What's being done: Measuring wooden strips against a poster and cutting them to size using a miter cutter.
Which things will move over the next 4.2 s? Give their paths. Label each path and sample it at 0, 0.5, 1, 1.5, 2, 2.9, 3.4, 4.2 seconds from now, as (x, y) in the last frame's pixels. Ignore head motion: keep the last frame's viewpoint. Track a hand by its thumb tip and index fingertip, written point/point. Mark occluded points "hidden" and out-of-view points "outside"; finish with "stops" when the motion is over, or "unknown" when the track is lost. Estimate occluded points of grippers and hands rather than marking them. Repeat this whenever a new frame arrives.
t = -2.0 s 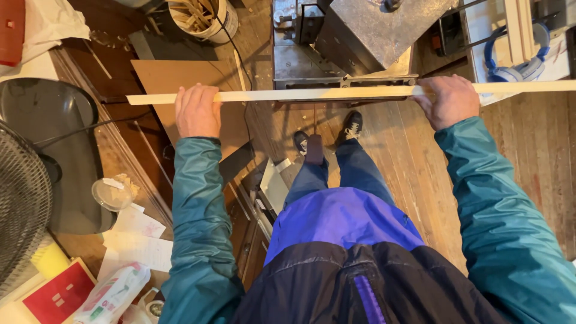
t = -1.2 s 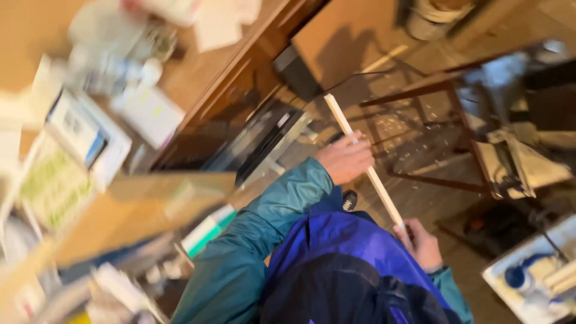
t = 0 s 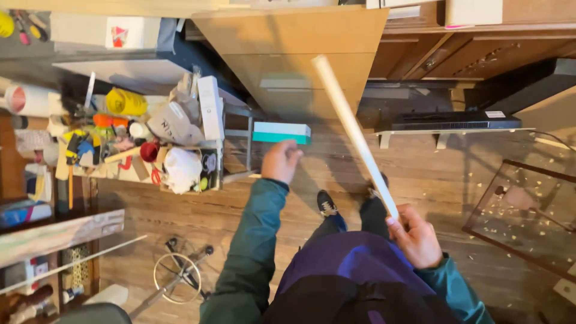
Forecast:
long pale wooden strip: (390, 205) (348, 145) (340, 120) (335, 108) (344, 99) (282, 162) (240, 276) (227, 264)
brown hardboard panel: hidden hidden hidden hidden hidden hidden (151, 197) (141, 184)
left hand: (301, 153)/(295, 144) (238, 1)/outside outside outside outside (273, 206)/(274, 202) (220, 250)/(220, 248) (171, 190)/(172, 184)
right hand: (390, 220)/(390, 215) (353, 159)/(358, 150) (346, 131)/(350, 124) (342, 119)/(346, 113) (349, 110)/(354, 103) (287, 174)/(289, 163) (246, 288)/(247, 274) (229, 276)/(235, 265)

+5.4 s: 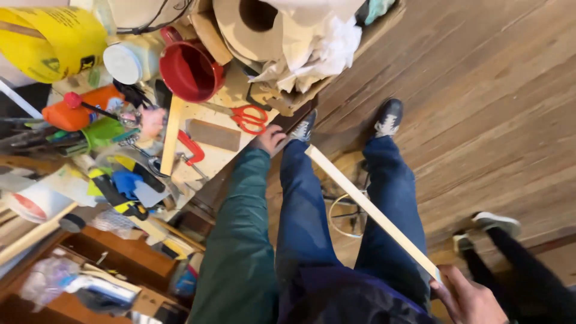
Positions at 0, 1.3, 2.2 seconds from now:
long pale wooden strip: (419, 257) outside hidden
left hand: (284, 135)/(279, 129) outside unknown
right hand: (430, 282)/(439, 268) outside unknown

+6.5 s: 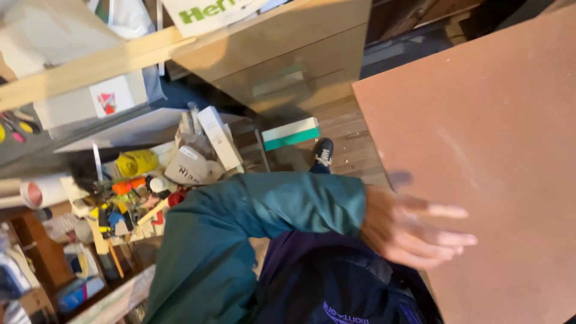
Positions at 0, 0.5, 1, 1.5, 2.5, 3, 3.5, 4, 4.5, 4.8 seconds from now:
long pale wooden strip: hidden hidden hidden (448, 287) outside outside outside outside outside outside
white poster with green lettering: (216, 11) (218, 21) outside outside outside outside outside outside outside outside
brown hardboard panel: hidden hidden hidden (456, 174) (515, 223) (539, 241) outside outside outside outside
left hand: (421, 256)/(438, 244) (189, 31)/(173, 41) (191, 17)/(188, 27) outside (455, 239)/(463, 234) (387, 230)/(378, 221) outside outside outside outside

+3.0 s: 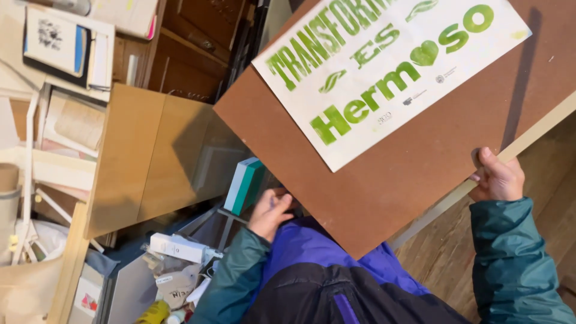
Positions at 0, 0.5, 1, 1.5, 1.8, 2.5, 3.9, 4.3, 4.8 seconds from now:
long pale wooden strip: (520, 144) (538, 147) (480, 76) (495, 67) (483, 60) (496, 63) outside outside outside
white poster with green lettering: (383, 52) outside outside outside outside outside outside stops
brown hardboard panel: (396, 81) (443, 3) outside outside outside outside outside stops
left hand: (287, 195)/(283, 195) (299, 42)/(297, 12) outside outside outside outside outside outside outside
right hand: (487, 149)/(485, 138) (555, 141)/(533, 143) (436, 68)/(448, 69) (428, 76)/(440, 75) (426, 70)/(434, 70) (439, 66)/(449, 69) outside outside outside

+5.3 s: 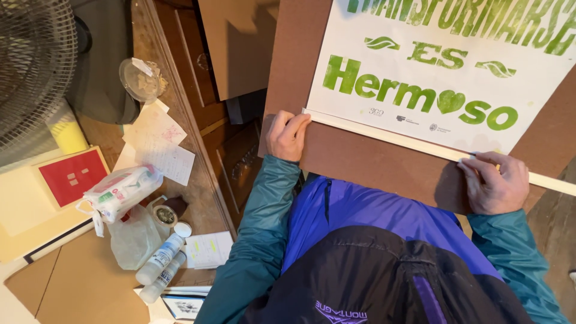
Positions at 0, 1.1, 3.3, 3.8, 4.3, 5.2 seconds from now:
long pale wooden strip: (455, 156) (491, 165) (490, 169) (518, 151) (491, 163) (488, 160)
left hand: (308, 120)/(306, 115) (310, 121)/(310, 118) (296, 125)/(297, 115) (311, 114)/(310, 109) (314, 122)/(310, 117) (317, 122)/(305, 112)
right hand: (465, 166)/(470, 166) (482, 169)/(504, 166) outside unknown

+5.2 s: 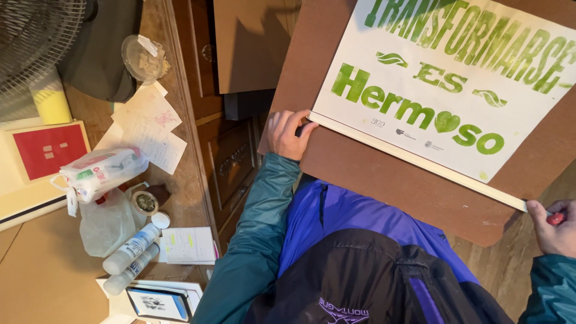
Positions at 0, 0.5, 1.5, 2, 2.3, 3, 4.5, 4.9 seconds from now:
long pale wooden strip: (468, 182) (468, 184) (463, 182) (463, 181) (470, 180) (511, 203) (502, 199) (502, 200)
blue pen with red cap: (553, 218) (555, 220) (552, 220) (552, 220) (545, 220) (522, 219) (518, 215) (518, 215)
left hand: (316, 124)/(306, 113) (304, 120)/(302, 110) (345, 136)/(348, 127) (344, 135)/(348, 129) (346, 136)/(350, 131) (341, 135)/(343, 130) (337, 132)/(339, 127) (337, 133)/(339, 127)

